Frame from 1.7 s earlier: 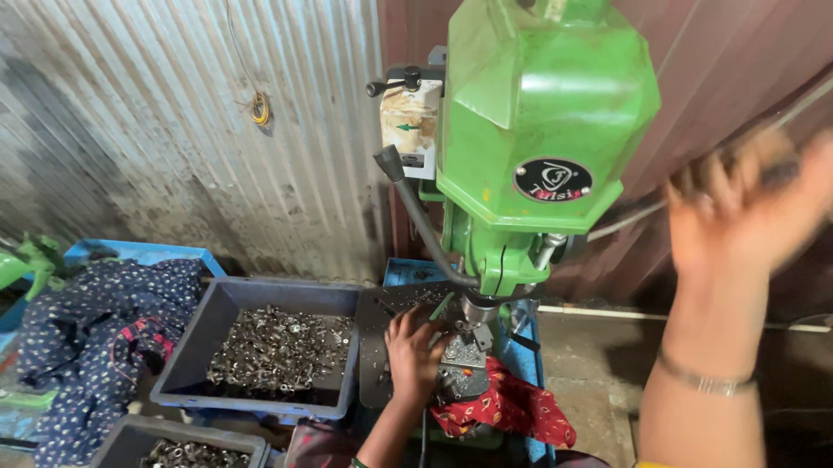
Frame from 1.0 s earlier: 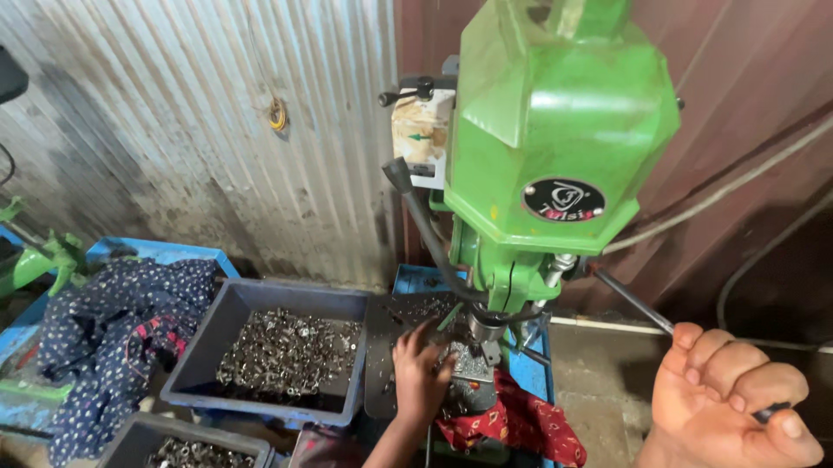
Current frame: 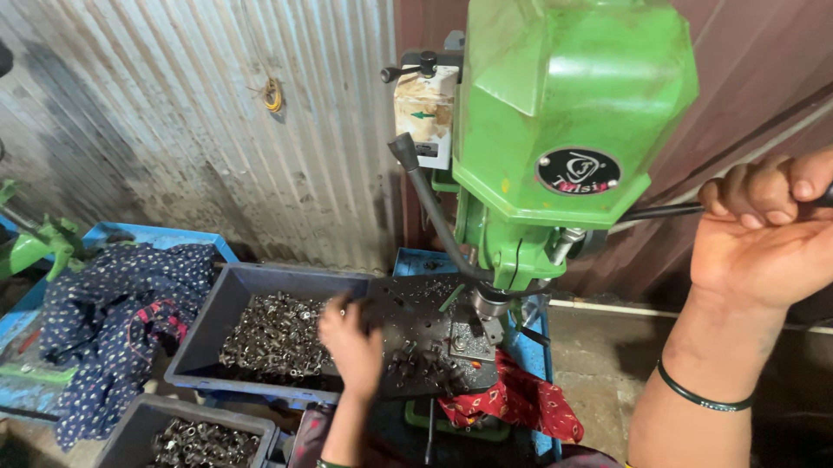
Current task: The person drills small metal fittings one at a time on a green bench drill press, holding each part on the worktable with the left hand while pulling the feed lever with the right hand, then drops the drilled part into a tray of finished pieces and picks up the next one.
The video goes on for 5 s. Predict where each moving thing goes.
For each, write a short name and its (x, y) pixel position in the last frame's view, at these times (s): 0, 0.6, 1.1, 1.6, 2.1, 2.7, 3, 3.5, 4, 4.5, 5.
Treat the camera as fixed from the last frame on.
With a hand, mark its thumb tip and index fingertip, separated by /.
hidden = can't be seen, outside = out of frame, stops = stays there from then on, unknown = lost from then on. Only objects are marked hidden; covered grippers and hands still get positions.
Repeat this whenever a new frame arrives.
black drill press feed lever: (709, 207) (708, 221) (709, 220) (722, 224) (691, 296) (685, 301) (723, 195) (725, 196) (723, 195) (687, 302) (701, 285)
small metal fitting: hidden hidden (395, 339) (461, 322) (468, 323) (463, 318) (458, 315) (455, 326) (464, 329) (466, 311) (454, 311)
left hand: (381, 320)/(370, 299) (410, 372)/(397, 348) (399, 346)/(393, 326) (469, 325)/(463, 308) (467, 330)/(464, 315) (459, 323)/(457, 316) (458, 317)/(455, 316) (455, 332)/(452, 321) (464, 335)/(459, 323) (461, 317)/(451, 298) (456, 318)/(452, 301)
right hand: outside/(785, 227) outside/(782, 246) outside/(786, 243) outside/(811, 231) outside/(759, 354) (822, 379)/(746, 355) outside/(798, 205) outside/(790, 206) outside/(783, 210) (802, 382)/(740, 362) outside/(764, 330)

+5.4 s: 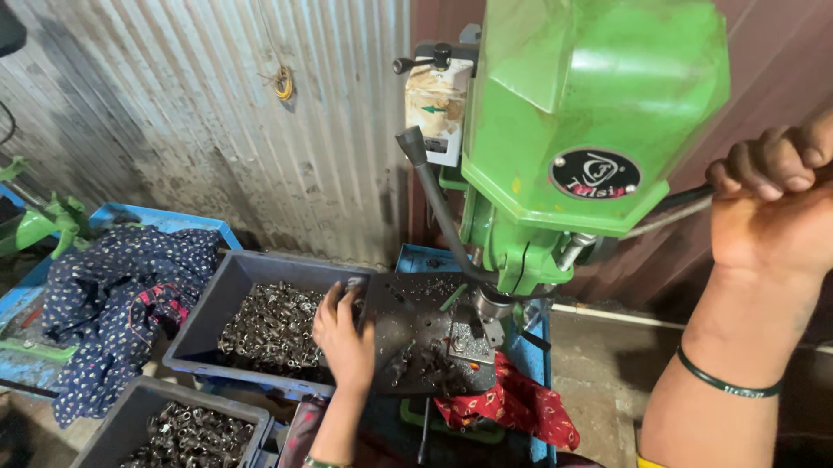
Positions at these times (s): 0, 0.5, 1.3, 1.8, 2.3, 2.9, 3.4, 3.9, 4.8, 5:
black drill press feed lever: (731, 185) (734, 183) (741, 181) (736, 190) (737, 196) (704, 300) (694, 316) (702, 292) (735, 187) (738, 192)
small metal fitting: hidden (411, 347) (465, 323) (463, 323) (457, 324) (467, 322) (469, 323) (463, 319) (460, 328) (467, 324)
left hand: (373, 311)/(354, 289) (428, 353)/(416, 337) (470, 326)/(465, 310) (465, 327)/(462, 317) (462, 327)/(465, 320) (464, 329)/(464, 320) (460, 331)/(461, 322) (460, 327)/(454, 319) (459, 334)/(457, 328) (463, 332)/(461, 323)
right hand: (829, 140)/(807, 191) outside/(806, 193) outside/(799, 198) outside/(799, 207) outside/(797, 217) outside/(760, 364) (811, 407)/(744, 386) outside/(763, 342) outside/(803, 201) outside/(800, 212)

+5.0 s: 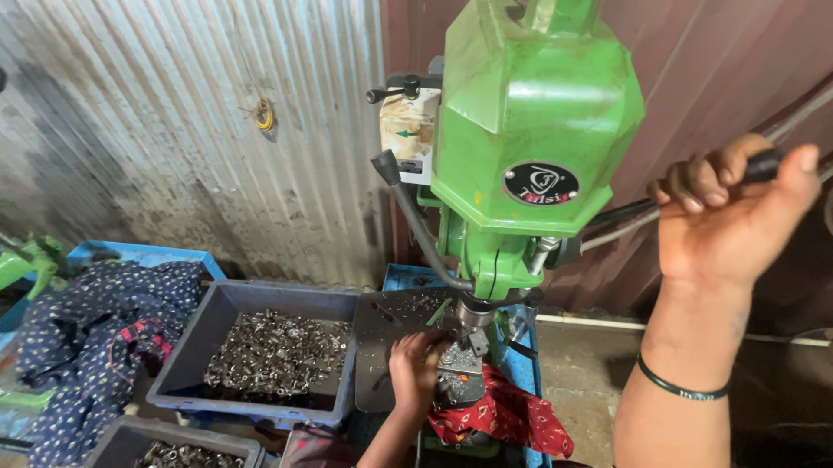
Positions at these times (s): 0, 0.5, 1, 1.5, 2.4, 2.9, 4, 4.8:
black drill press feed lever: (674, 196) (652, 303) (653, 308) (675, 211) (674, 214) (674, 216) (681, 220) (649, 306)
small metal fitting: (450, 335) (452, 324) (434, 327) (352, 319) hidden hidden hidden hidden
small metal fitting: hidden hidden hidden hidden hidden (404, 363) (459, 333) (450, 328)
left hand: (447, 343)/(444, 335) (449, 334)/(443, 317) (435, 335)/(426, 317) (390, 319)/(372, 302) (407, 367)/(398, 352) (414, 362)/(401, 354) (461, 340)/(446, 330) (450, 337)/(440, 328)
right hand: (816, 170)/(726, 211) (757, 374)/(697, 358) (762, 381)/(699, 362) (784, 191)/(738, 232) (757, 199)/(735, 236) (779, 204)/(732, 240) (829, 223)/(730, 251) (758, 386)/(695, 364)

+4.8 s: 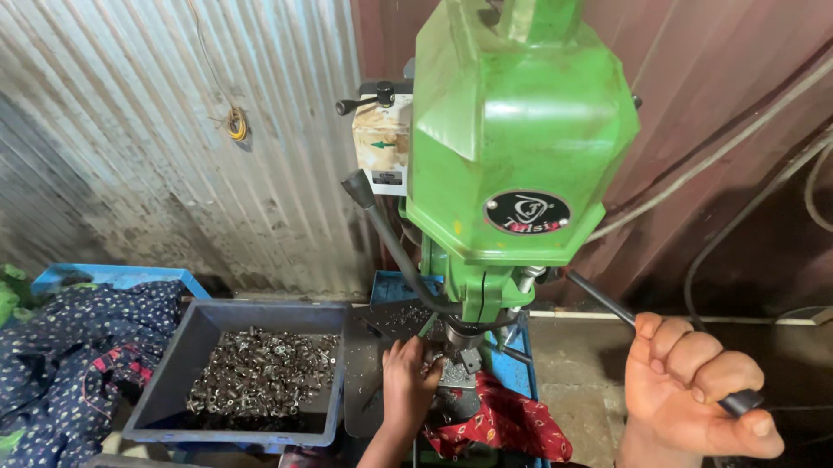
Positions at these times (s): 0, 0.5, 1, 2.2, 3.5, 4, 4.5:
black drill press feed lever: (648, 329) (666, 183) (672, 194) (681, 242) (678, 181) (684, 180) (688, 246)
small metal fitting: hidden hidden hidden hidden (431, 365) (444, 354) (446, 351)
left hand: (440, 361)/(428, 351) (434, 349)/(428, 354) (431, 368)/(424, 363) (440, 353)/(434, 335) (434, 373)/(429, 351) (444, 361)/(439, 344) (448, 357)/(440, 343)
right hand: (772, 419)/(701, 391) (804, 130)/(718, 184) (814, 159)/(721, 205) outside/(752, 269) (777, 128)/(748, 181) (794, 125)/(745, 183) (814, 246)/(763, 282)

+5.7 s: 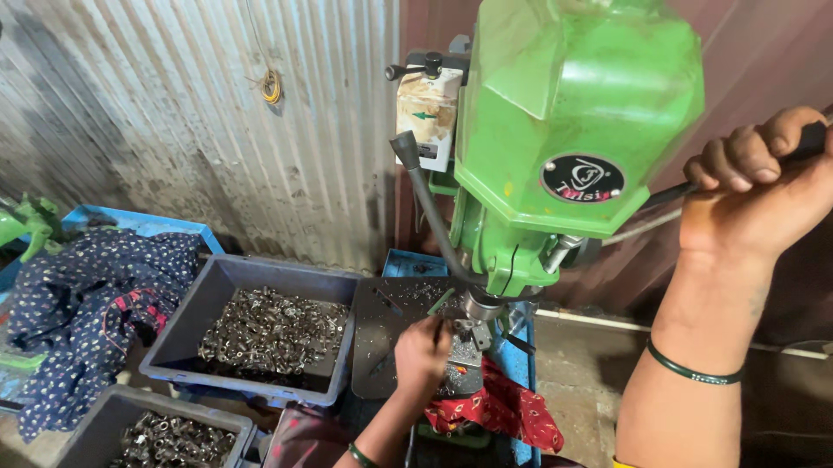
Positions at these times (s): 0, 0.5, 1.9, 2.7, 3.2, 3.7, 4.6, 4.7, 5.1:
black drill press feed lever: (716, 178) (716, 180) (712, 248) (714, 183) (712, 184) (706, 227) (702, 248) (702, 196) (707, 201)
small metal fitting: hidden hidden hidden hidden (434, 333) (458, 328) (454, 317) (450, 316) (449, 331)
left hand: (448, 323)/(442, 328) (447, 339)/(439, 330) (447, 329)/(440, 314) (427, 384)/(434, 371) (450, 337)/(441, 316) (462, 333)/(454, 316) (448, 320)/(444, 320) (448, 319)/(443, 323) (449, 339)/(442, 330)
right hand: outside/(776, 174) outside/(775, 183) outside/(778, 282) outside/(774, 192) outside/(769, 196) outside/(772, 261) outside/(765, 279) outside/(776, 204) outside/(766, 214)

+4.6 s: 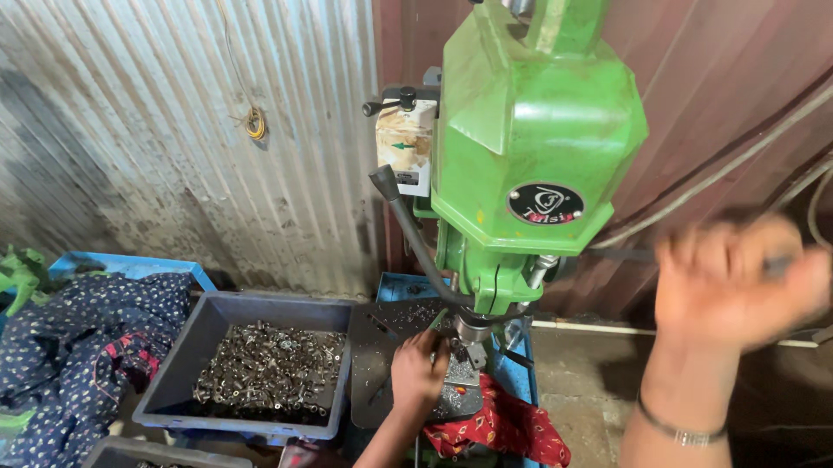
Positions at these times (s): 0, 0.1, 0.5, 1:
black drill press feed lever: (677, 257) (672, 208) (675, 213) (656, 320)
left hand: (444, 343)/(440, 343) (444, 342)/(439, 347) (446, 362)/(439, 354) (448, 350)/(443, 335)
right hand: outside/(738, 284) (822, 173)/(739, 212) (817, 183)/(731, 222) (752, 395)/(706, 382)

